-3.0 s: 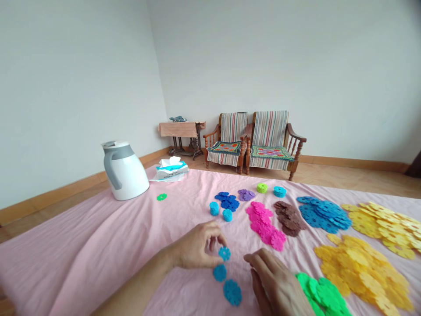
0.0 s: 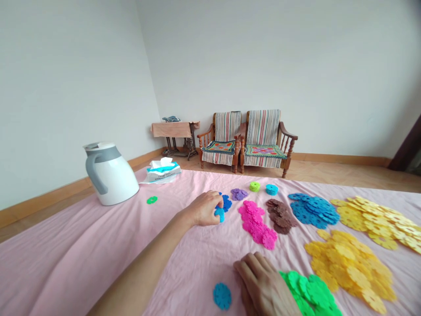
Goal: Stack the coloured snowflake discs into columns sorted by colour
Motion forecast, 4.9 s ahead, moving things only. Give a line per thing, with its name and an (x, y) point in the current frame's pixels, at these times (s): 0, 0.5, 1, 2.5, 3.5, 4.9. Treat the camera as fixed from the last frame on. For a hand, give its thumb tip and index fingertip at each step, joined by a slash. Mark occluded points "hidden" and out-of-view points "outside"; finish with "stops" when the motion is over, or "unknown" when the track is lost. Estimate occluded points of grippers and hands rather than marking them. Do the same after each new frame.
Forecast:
left hand: (216, 216)/(222, 211) (216, 217)/(223, 212) (226, 219)/(222, 215) (218, 220)/(226, 220) (220, 223)/(230, 219) (215, 307)/(219, 296)
right hand: (244, 275)/(237, 281) (245, 277)/(237, 280) (244, 276)/(237, 281) (244, 276)/(237, 279) (245, 278)/(236, 279) (249, 270)/(236, 264)

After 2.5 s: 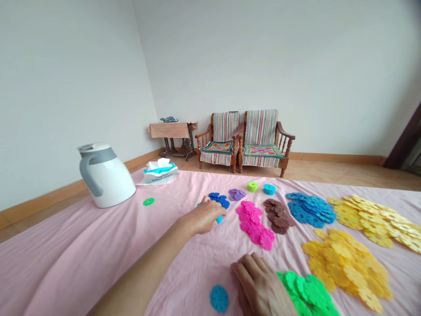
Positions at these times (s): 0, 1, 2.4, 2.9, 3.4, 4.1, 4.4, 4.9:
light blue snowflake disc: (219, 298) (219, 298) (218, 300) (203, 202) (217, 209) (201, 205) (202, 207) (203, 209)
left hand: (216, 221)/(224, 221) (218, 224)/(228, 220) (212, 311)/(217, 299) (203, 210)/(205, 203) (215, 216)/(219, 210) (200, 209)/(202, 205) (203, 215)/(206, 201) (203, 215)/(213, 205)
right hand: (242, 278)/(234, 281) (243, 280)/(234, 281) (246, 272)/(234, 266) (245, 273)/(232, 271) (245, 276)/(232, 274) (245, 277)/(232, 275) (245, 277)/(233, 278) (243, 276)/(234, 279)

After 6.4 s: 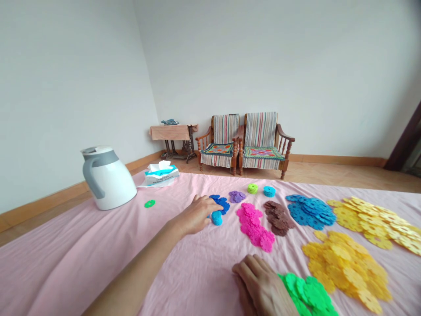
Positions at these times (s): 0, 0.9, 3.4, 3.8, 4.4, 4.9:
left hand: (211, 219)/(225, 211) (216, 220)/(223, 224) (203, 223)/(211, 227) (193, 213)/(210, 203) unknown
right hand: (242, 278)/(235, 284) (240, 276)/(236, 283) (221, 200)/(216, 201) (239, 215)/(235, 217) unknown

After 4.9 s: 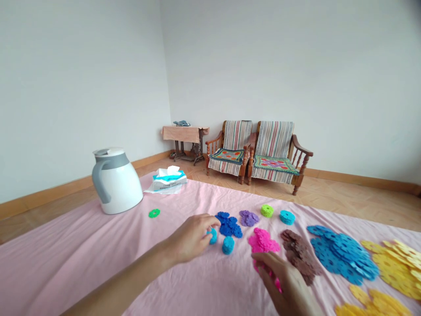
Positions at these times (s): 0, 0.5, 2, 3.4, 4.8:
stack of light blue discs: (212, 236) (212, 236) (212, 236) (212, 236) (201, 278)
stack of light blue discs: (228, 245) (228, 245) (228, 245) (228, 246) (220, 279)
pile of purple discs: (249, 218) (249, 218) (250, 216) (256, 225) (256, 225)
left hand: (209, 239)/(223, 232) (215, 280)/(220, 237) (202, 253)/(203, 245) (209, 244)/(222, 226) (197, 290)/(220, 246)
right hand: (260, 265)/(251, 258) (242, 256)/(238, 237) (221, 237)/(213, 215) (233, 258)/(226, 231) (230, 295)/(220, 244)

